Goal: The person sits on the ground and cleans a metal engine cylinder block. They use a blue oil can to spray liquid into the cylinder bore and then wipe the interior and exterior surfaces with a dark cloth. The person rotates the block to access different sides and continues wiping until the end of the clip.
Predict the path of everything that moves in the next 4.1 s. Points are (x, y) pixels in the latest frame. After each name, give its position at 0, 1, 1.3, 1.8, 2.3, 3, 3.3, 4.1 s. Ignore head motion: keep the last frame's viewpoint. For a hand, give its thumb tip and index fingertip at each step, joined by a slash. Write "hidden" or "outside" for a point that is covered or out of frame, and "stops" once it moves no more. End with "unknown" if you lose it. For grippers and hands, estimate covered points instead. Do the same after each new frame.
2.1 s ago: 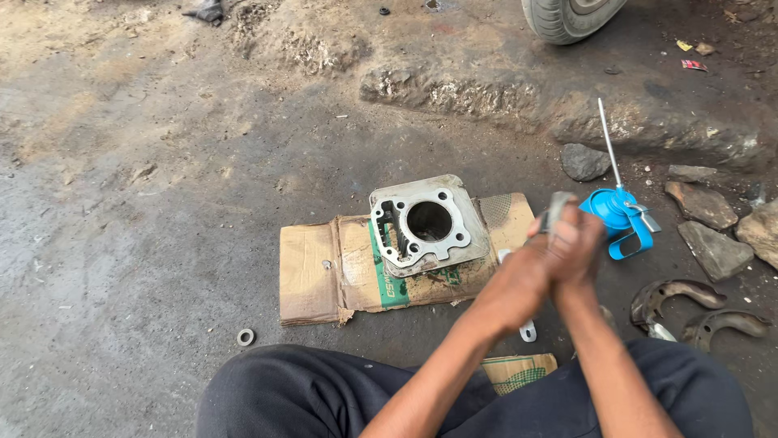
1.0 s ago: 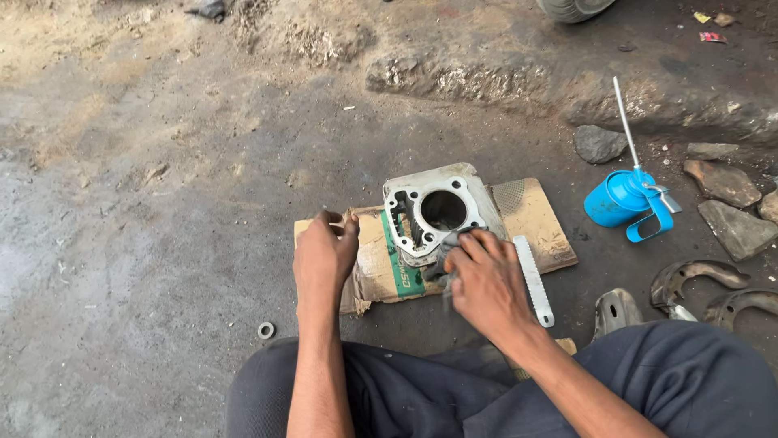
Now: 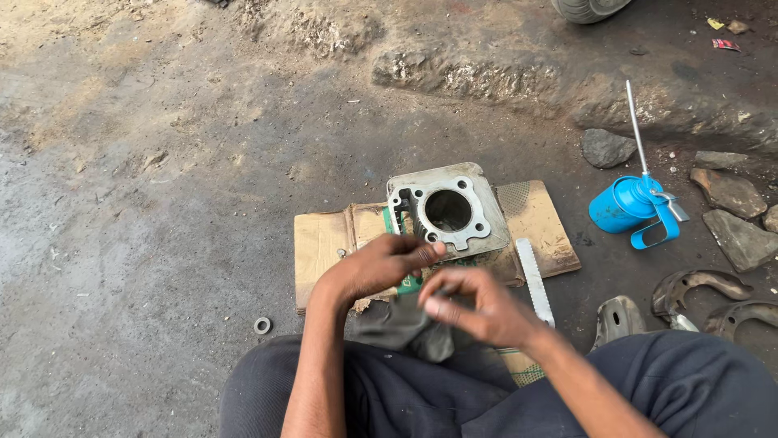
dark grey cloth: (407, 326) (427, 286) (437, 293) (428, 286) (445, 301) (432, 281) (440, 297) (435, 271)
left hand: (440, 253)/(430, 253) (400, 247)/(377, 236) (402, 255)/(387, 242) (399, 259)/(380, 244) (399, 259)/(377, 244) (399, 259)/(375, 251) (404, 257)/(380, 250) (403, 255)/(380, 245)
right hand: (431, 311)/(425, 309) (416, 276)/(425, 248) (420, 278)/(425, 251) (423, 278)/(430, 240) (455, 272)/(430, 242) (420, 268)/(428, 250) (430, 256)/(427, 244) (439, 294)/(441, 259)

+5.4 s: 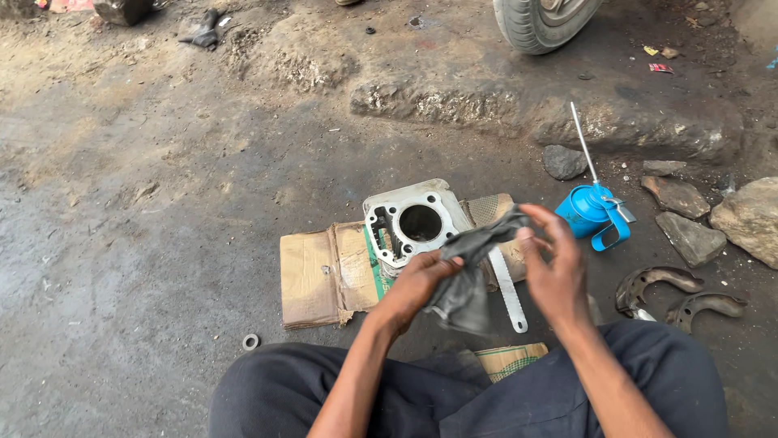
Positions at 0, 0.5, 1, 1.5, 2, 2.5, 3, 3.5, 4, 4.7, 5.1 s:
metal engine cylinder block: (418, 227) (418, 227) (410, 233) (414, 241) (430, 238) (406, 239) (399, 210) (412, 221) (405, 222) (392, 221) (397, 222)
dark grey cloth: (469, 270) (513, 262) (465, 298) (444, 299) (457, 287) (472, 264) (482, 247) (434, 293) (474, 265) (429, 257) (421, 288)
left hand: (458, 256)/(470, 272) (530, 293)/(538, 266) (379, 237)/(358, 248) (389, 245)/(338, 234) (405, 261)/(393, 186) (403, 262)/(373, 183) (412, 226)/(345, 174) (383, 249)/(371, 187) (395, 238)/(359, 208) (386, 245)/(346, 213) (388, 243)/(350, 215)
right hand: (524, 227)/(526, 208) (581, 218)/(555, 240) (474, 242)/(474, 243) (462, 248)/(452, 252) (483, 230)/(465, 239) (501, 231)/(501, 227) (493, 232)/(507, 225) (431, 280)/(442, 245) (482, 227)/(486, 203) (446, 233)/(434, 205) (435, 249)/(432, 275)

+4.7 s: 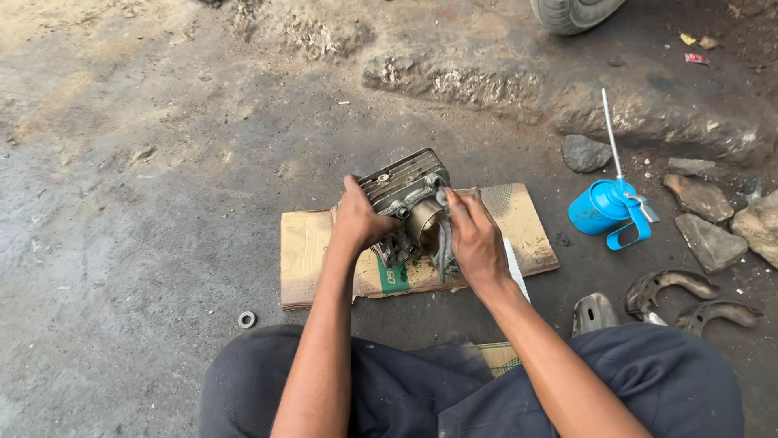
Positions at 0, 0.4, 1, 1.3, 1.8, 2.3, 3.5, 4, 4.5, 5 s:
dark grey cloth: (444, 241) (430, 271) (463, 239) (439, 214) (462, 231) (426, 224) (419, 286) (451, 220) (478, 235) (438, 223)
right hand: (463, 217)/(454, 187) (447, 233)/(442, 258) (490, 226)/(479, 228) (429, 229)/(436, 212) (475, 261)/(460, 251) (444, 229)/(425, 210) (452, 246)/(439, 249) (420, 235)/(412, 222) (487, 231)/(498, 216) (469, 270)/(448, 229)

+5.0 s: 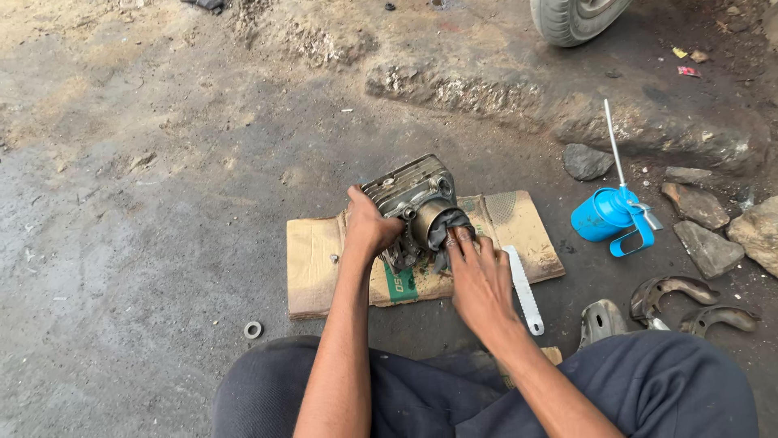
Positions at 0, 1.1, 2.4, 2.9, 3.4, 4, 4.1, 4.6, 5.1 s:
metal engine cylinder block: (411, 207) (415, 211) stops
dark grey cloth: (447, 231) (445, 237) (459, 253) (445, 246) (452, 237) (433, 267) (440, 260) (442, 256) (423, 262)
left hand: (397, 224)/(356, 190) (401, 225)/(362, 192) (405, 230)/(371, 186) (402, 235)/(368, 186) (405, 227)/(372, 185) (400, 235)/(376, 186) (399, 232)/(378, 187) (402, 222)/(371, 186) (399, 228)/(369, 190)
right hand: (478, 278)/(457, 237) (445, 261)/(444, 223) (422, 285)/(431, 241) (443, 266)/(439, 220) (449, 286)/(445, 257) (449, 304)/(432, 311) (463, 294)/(446, 290) (483, 285)/(455, 275) (425, 291)/(409, 293)

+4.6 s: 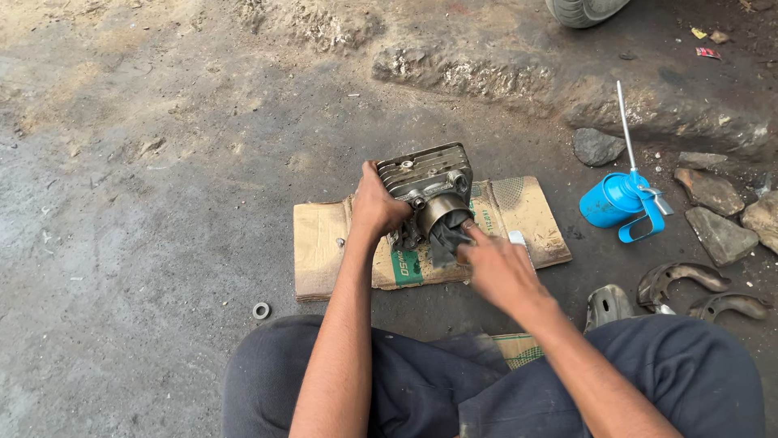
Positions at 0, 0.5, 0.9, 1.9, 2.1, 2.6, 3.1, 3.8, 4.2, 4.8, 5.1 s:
metal engine cylinder block: (427, 195) (426, 195) (425, 195) (428, 194) (429, 194) (427, 195) (435, 206) (422, 217) (411, 208) (444, 215) (451, 218)
dark grey cloth: (447, 237) (428, 243) (437, 238) (442, 236) (446, 235) (466, 234) (502, 205) (482, 202) (466, 243) (462, 232) (461, 240)
left hand: (408, 204)/(377, 167) (405, 210)/(375, 171) (404, 209)/(376, 172) (406, 214)/(378, 174) (406, 211)/(378, 173) (405, 213)/(378, 176) (399, 228)/(388, 172) (441, 205)/(374, 190) (425, 188)/(362, 191) (477, 205)/(425, 174) (483, 211)/(426, 169)
right hand: (488, 267)/(461, 257) (430, 271)/(414, 274) (452, 264)/(436, 261) (430, 282)/(419, 277) (459, 294)/(439, 284) (489, 248)/(478, 221) (498, 207)/(502, 185) (459, 246)/(464, 208) (477, 250)/(486, 218) (477, 263)/(469, 231) (473, 256)/(457, 234)

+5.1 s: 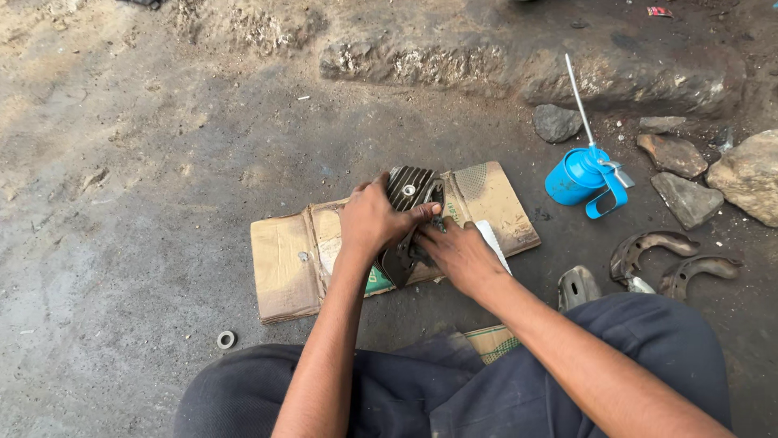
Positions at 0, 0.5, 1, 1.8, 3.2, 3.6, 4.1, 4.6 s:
metal engine cylinder block: (410, 223) (405, 224) (404, 226) (405, 224) (398, 221) (402, 222) (392, 220) (398, 216)
dark grey cloth: (427, 241) (416, 251) (414, 244) (419, 245) (410, 230) (407, 233) (450, 195) (451, 234)
left hand: (439, 212)/(380, 174) (425, 213)/(378, 179) (420, 215)/(378, 180) (419, 210)/(378, 179) (409, 204)/(367, 179) (412, 207)/(373, 177) (395, 190)/(356, 188) (398, 216)/(355, 210)
right hand: (441, 256)/(423, 235) (415, 284)/(403, 232) (413, 274)/(403, 244) (455, 271)/(423, 230) (434, 273)/(420, 254) (417, 269)/(405, 241) (444, 183)/(462, 169) (454, 220)/(464, 207)

